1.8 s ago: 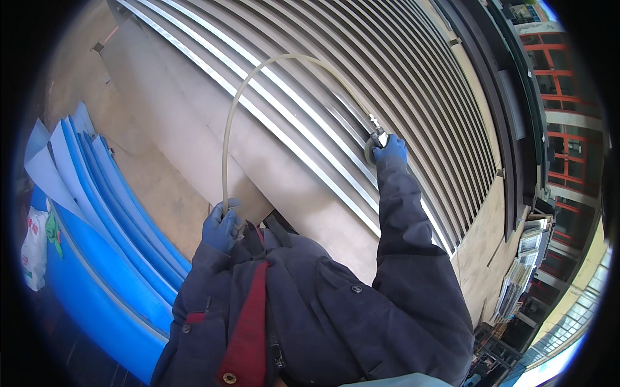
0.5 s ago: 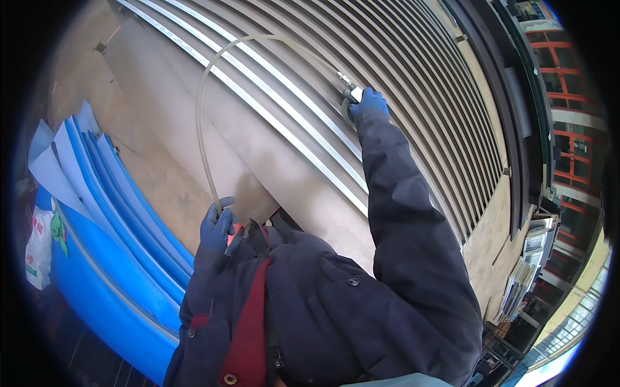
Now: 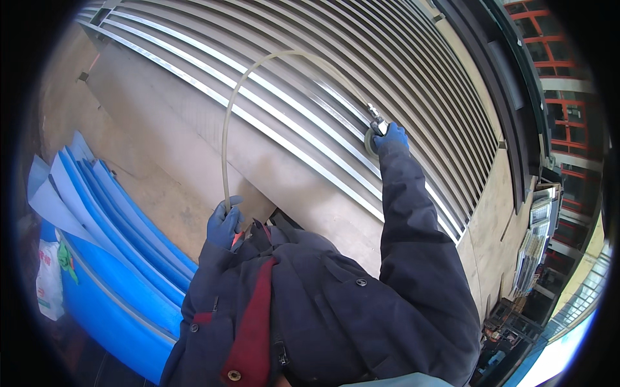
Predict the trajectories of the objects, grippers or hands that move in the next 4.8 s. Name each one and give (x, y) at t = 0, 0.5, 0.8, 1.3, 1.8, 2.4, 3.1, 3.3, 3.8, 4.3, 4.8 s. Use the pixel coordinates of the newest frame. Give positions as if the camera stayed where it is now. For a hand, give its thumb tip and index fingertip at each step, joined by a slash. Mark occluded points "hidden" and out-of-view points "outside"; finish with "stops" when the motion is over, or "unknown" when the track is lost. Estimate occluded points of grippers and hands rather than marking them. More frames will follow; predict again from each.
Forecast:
pneumatic disc sander: (379, 132) (336, 92) (318, 82) (388, 144) (317, 76) (359, 109) (383, 137) (373, 128) (319, 84) (389, 147) (320, 92)
translucent air hose: (254, 66) (201, 62) (193, 58) (269, 80) (199, 52) (241, 54) (274, 66) (260, 62) (200, 49) (274, 80) (178, 75)
left hand: (235, 209)/(239, 200) (226, 214)/(230, 205) (219, 217)/(222, 209) (242, 210)/(246, 202) (224, 216)/(227, 207) (236, 211)/(239, 201) (238, 206)/(243, 198) (238, 210)/(242, 201) (220, 214)/(223, 206) (239, 216)/(243, 207) (225, 222)/(229, 212)
right hand: (374, 135)/(387, 129) (335, 98)/(348, 88) (318, 89)/(332, 81) (384, 145)/(397, 143) (318, 86)/(333, 77) (360, 114)/(374, 112) (378, 134)/(392, 136) (370, 128)/(384, 127) (320, 94)/(334, 84) (383, 146)/(397, 147) (323, 101)/(333, 90)

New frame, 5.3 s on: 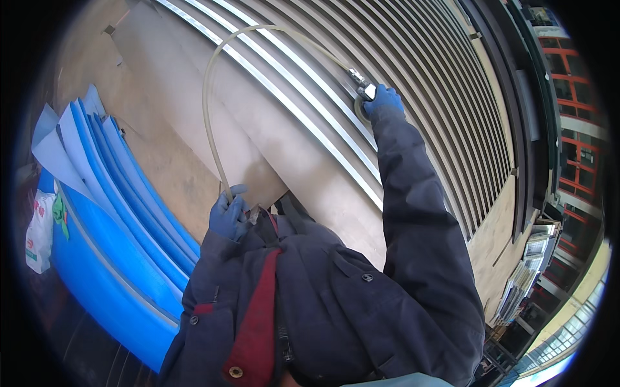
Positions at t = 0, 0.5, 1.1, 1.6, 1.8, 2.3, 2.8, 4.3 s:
pneumatic disc sander: (366, 96) (376, 107) (396, 132) (385, 117) (394, 128) (399, 137) (385, 116) (411, 148)
translucent air hose: (228, 40) (236, 45) (264, 53) (247, 45) (265, 48) (279, 49) (255, 37) (326, 49)
left hand: (238, 197)/(243, 188) (238, 196)/(244, 187) (245, 194)/(250, 185) (240, 194)/(245, 185) (246, 194)/(251, 185) (247, 193)/(253, 184) (240, 191)/(247, 183) (257, 186)/(262, 179)
right hand: (365, 102)/(377, 92) (374, 110)/(385, 99) (388, 135)/(404, 126) (382, 123)/(396, 114) (389, 131)/(403, 123) (395, 141)/(408, 134) (382, 124)/(396, 116) (409, 151)/(418, 149)

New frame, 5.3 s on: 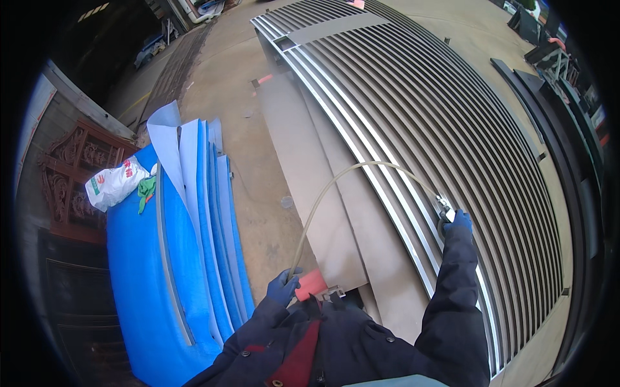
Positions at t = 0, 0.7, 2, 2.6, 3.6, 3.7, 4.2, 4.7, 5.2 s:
pneumatic disc sander: (447, 217) (400, 275) (358, 251) (441, 209) (415, 165) (412, 160) (446, 211) (411, 152) (449, 208)
translucent air hose: (344, 171) (333, 174) (327, 117) (365, 105) (342, 78) (338, 74) (380, 108) (342, 71) (385, 111)
left hand: (297, 277)/(299, 271) (261, 263)/(268, 256) (241, 196)/(251, 192) (275, 169)/(284, 167) (286, 148)/(292, 148) (289, 145)/(294, 146) (301, 155)/(308, 157) (296, 146)/(303, 147) (304, 158)/(311, 159)
right hand: (448, 223)/(456, 214) (395, 272)/(409, 270) (351, 251)/(369, 255) (435, 210)/(451, 209) (413, 170)/(426, 165) (410, 166)/(422, 161) (440, 210)/(455, 211) (409, 157)/(421, 156) (443, 206)/(457, 208)

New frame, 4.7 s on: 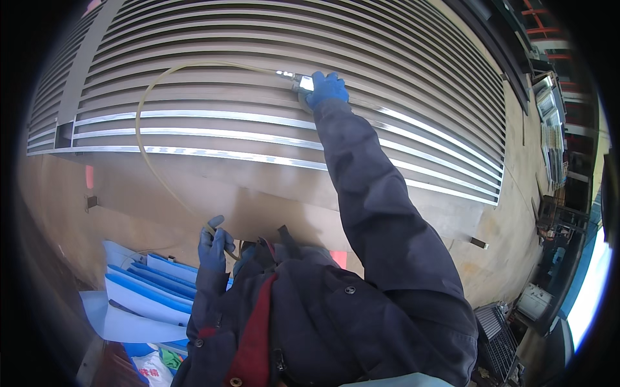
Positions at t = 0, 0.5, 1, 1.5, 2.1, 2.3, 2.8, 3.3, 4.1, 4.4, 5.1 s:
pneumatic disc sander: (305, 87) (386, 107) (286, 86) (385, 108) (263, 88) (307, 88) (343, 95) (308, 86) (367, 100) (306, 84) (389, 110)
translucent air hose: (146, 94) (242, 77) (134, 98) (241, 79) (119, 113) (148, 93) (188, 77) (155, 95) (217, 83) (148, 96) (252, 76)
left hand: (218, 228)/(220, 217) (239, 227)/(240, 214) (218, 228)/(221, 218) (238, 224)/(243, 215) (212, 232)/(215, 223) (218, 231)/(222, 221) (233, 226)/(237, 214) (225, 232)/(229, 222) (230, 231)/(236, 221) (222, 231)/(225, 221) (247, 235)/(250, 224)
right hand: (310, 96)/(319, 82) (381, 110)/(393, 100) (291, 95)/(301, 78) (380, 108)/(392, 103) (267, 98)/(277, 77) (311, 96)/(318, 81) (345, 100)/(354, 89) (312, 92)/(319, 78) (363, 104)/(375, 91) (312, 94)/(320, 79) (386, 111)/(398, 105)

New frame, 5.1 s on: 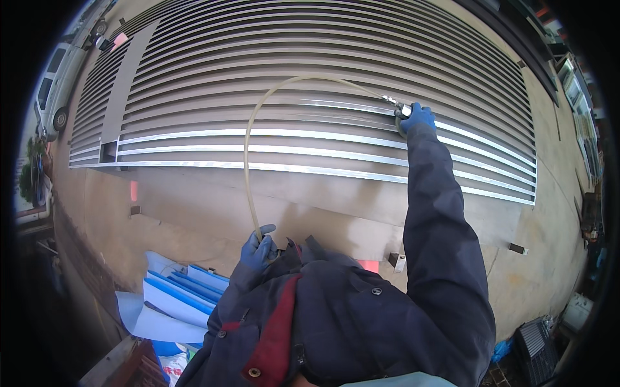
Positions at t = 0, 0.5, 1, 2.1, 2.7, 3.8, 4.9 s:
pneumatic disc sander: (403, 114) (318, 101) (361, 104) (378, 105) (291, 104) (310, 100) (395, 106)
translucent air hose: (264, 97) (182, 112) (221, 96) (241, 94) (169, 117) (187, 107) (276, 79)
left hand: (268, 236)/(272, 227) (241, 229)/(246, 221) (251, 229)/(256, 221) (258, 226)/(262, 218) (239, 224)/(243, 216) (240, 221)/(244, 215) (263, 217)/(268, 210)
right hand: (400, 115)/(411, 108) (322, 110)/(329, 95) (363, 110)/(372, 99) (377, 108)/(387, 98) (298, 111)/(306, 96) (308, 109)/(322, 96) (384, 107)/(395, 102)

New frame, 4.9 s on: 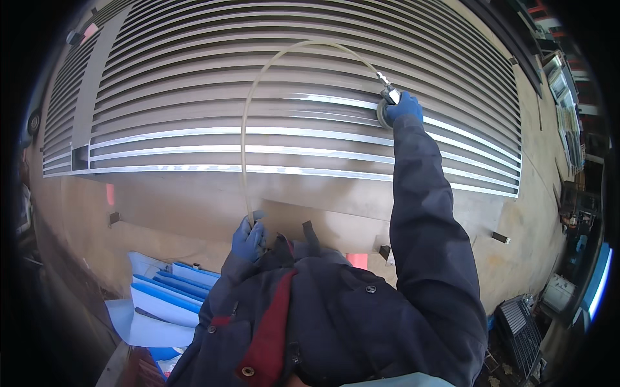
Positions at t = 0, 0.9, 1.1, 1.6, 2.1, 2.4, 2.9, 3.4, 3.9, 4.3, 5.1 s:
pneumatic disc sander: (389, 101) (343, 91) (380, 97) (290, 88) (382, 101) (334, 94) (324, 90) (304, 90) (400, 108) (337, 103) (397, 122)
translucent air hose: (264, 69) (202, 80) (247, 75) (158, 98) (248, 74) (184, 96) (173, 106) (161, 107) (259, 87) (181, 97) (240, 83)
left hand: (256, 222)/(260, 214) (244, 226)/(248, 218) (253, 226)/(256, 217) (235, 230)/(238, 222) (258, 226)/(261, 216) (243, 229)/(247, 220) (241, 233)/(244, 223) (242, 233)/(245, 223) (256, 231)/(261, 222) (247, 230)/(251, 221) (266, 223)/(270, 215)
right hand: (379, 101)/(389, 95) (344, 95)/(356, 86) (375, 99)/(391, 94) (298, 97)/(308, 84) (378, 101)/(392, 98) (336, 98)/(351, 90) (325, 93)/(340, 84) (309, 97)/(322, 84) (396, 110)/(408, 104) (336, 109)/(348, 95) (397, 129)/(405, 116)

